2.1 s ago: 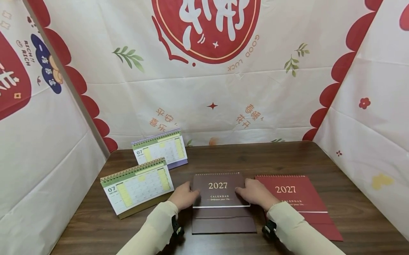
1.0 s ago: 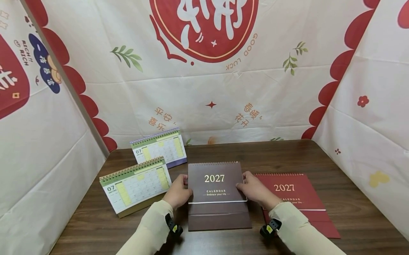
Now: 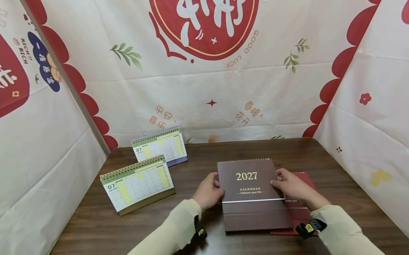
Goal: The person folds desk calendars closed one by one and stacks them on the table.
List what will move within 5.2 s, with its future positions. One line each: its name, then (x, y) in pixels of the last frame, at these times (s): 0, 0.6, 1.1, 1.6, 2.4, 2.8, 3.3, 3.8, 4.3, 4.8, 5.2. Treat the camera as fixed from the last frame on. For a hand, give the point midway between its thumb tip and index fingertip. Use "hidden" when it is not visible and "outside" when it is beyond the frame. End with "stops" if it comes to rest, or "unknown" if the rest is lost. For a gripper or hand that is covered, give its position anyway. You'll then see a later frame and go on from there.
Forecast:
brown 2027 desk calendar: (252, 194) (285, 196) (289, 199) stops
left hand: (228, 182) (265, 190) (273, 195) (275, 200) (277, 203) (277, 203) (274, 202) (247, 186) (220, 180) (206, 188) (176, 187)
right hand: (279, 179) (314, 182) (315, 188) (315, 185) (315, 186) (315, 187) (314, 186) (316, 178) (267, 166) (239, 176) (236, 175)

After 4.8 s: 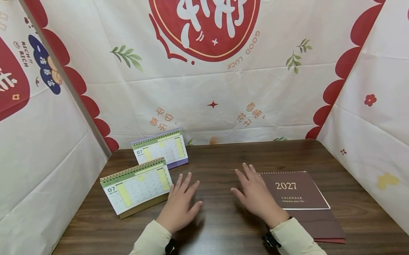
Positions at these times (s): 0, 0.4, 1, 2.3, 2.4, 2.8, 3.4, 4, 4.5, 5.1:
left hand: (207, 191) (176, 190) (105, 177) (120, 190) (120, 191) (120, 191) (120, 188) (124, 182) (125, 176) (128, 174)
right hand: (241, 179) (237, 178) (216, 172) (170, 176) (170, 178) (171, 179) (170, 179) (168, 183) (166, 186) (165, 192)

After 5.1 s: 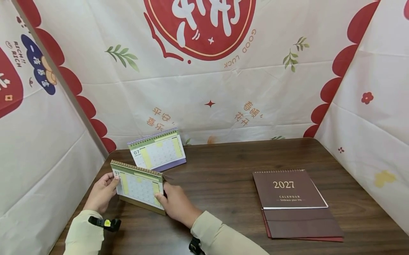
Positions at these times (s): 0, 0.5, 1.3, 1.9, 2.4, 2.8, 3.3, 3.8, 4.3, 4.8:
right hand: (162, 193) (163, 194) (175, 187) (170, 188) (163, 179) (159, 174) (156, 175) (157, 176) (156, 171) (158, 175)

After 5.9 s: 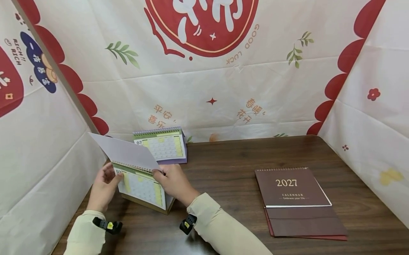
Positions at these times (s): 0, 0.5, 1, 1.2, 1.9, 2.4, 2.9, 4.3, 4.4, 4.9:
left hand: (123, 166) (85, 132) (87, 150) (99, 160) (124, 169) (130, 167) (133, 167) (133, 176) stops
right hand: (158, 172) (157, 171) (162, 176) (157, 171) (156, 171) (155, 173) (160, 176) (161, 188) stops

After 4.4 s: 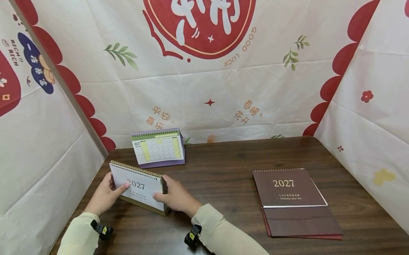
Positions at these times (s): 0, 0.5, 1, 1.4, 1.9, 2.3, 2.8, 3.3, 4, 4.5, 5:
white desk calendar with tan base: (138, 188) (138, 188) (138, 188) (141, 189) (164, 182) (188, 178) (205, 177) (208, 173) (212, 171) (206, 173) (205, 170)
left hand: (131, 177) (131, 177) (131, 178) (134, 179) (154, 176) (170, 173) (183, 172) (185, 170) (194, 170) (188, 169) (186, 170)
right hand: (160, 189) (161, 190) (161, 190) (166, 187) (190, 175) (214, 168) (231, 169) (233, 166) (239, 158) (234, 161) (238, 159)

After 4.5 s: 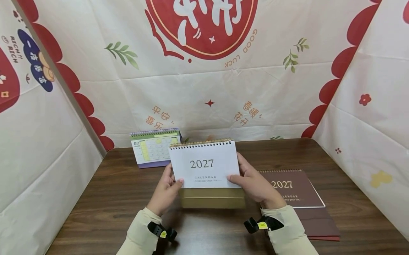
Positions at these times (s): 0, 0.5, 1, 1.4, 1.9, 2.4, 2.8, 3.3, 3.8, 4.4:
white desk calendar with tan base: (206, 174) (205, 170) (204, 172) (209, 185) (211, 189) (212, 191) (212, 194) stops
left hand: (187, 169) (186, 170) (186, 170) (191, 181) (194, 186) (195, 190) (195, 192) (198, 183) (217, 195) (218, 197)
right hand: (234, 161) (237, 160) (237, 164) (240, 175) (240, 180) (239, 186) (239, 181) (239, 173) (226, 187) (225, 191)

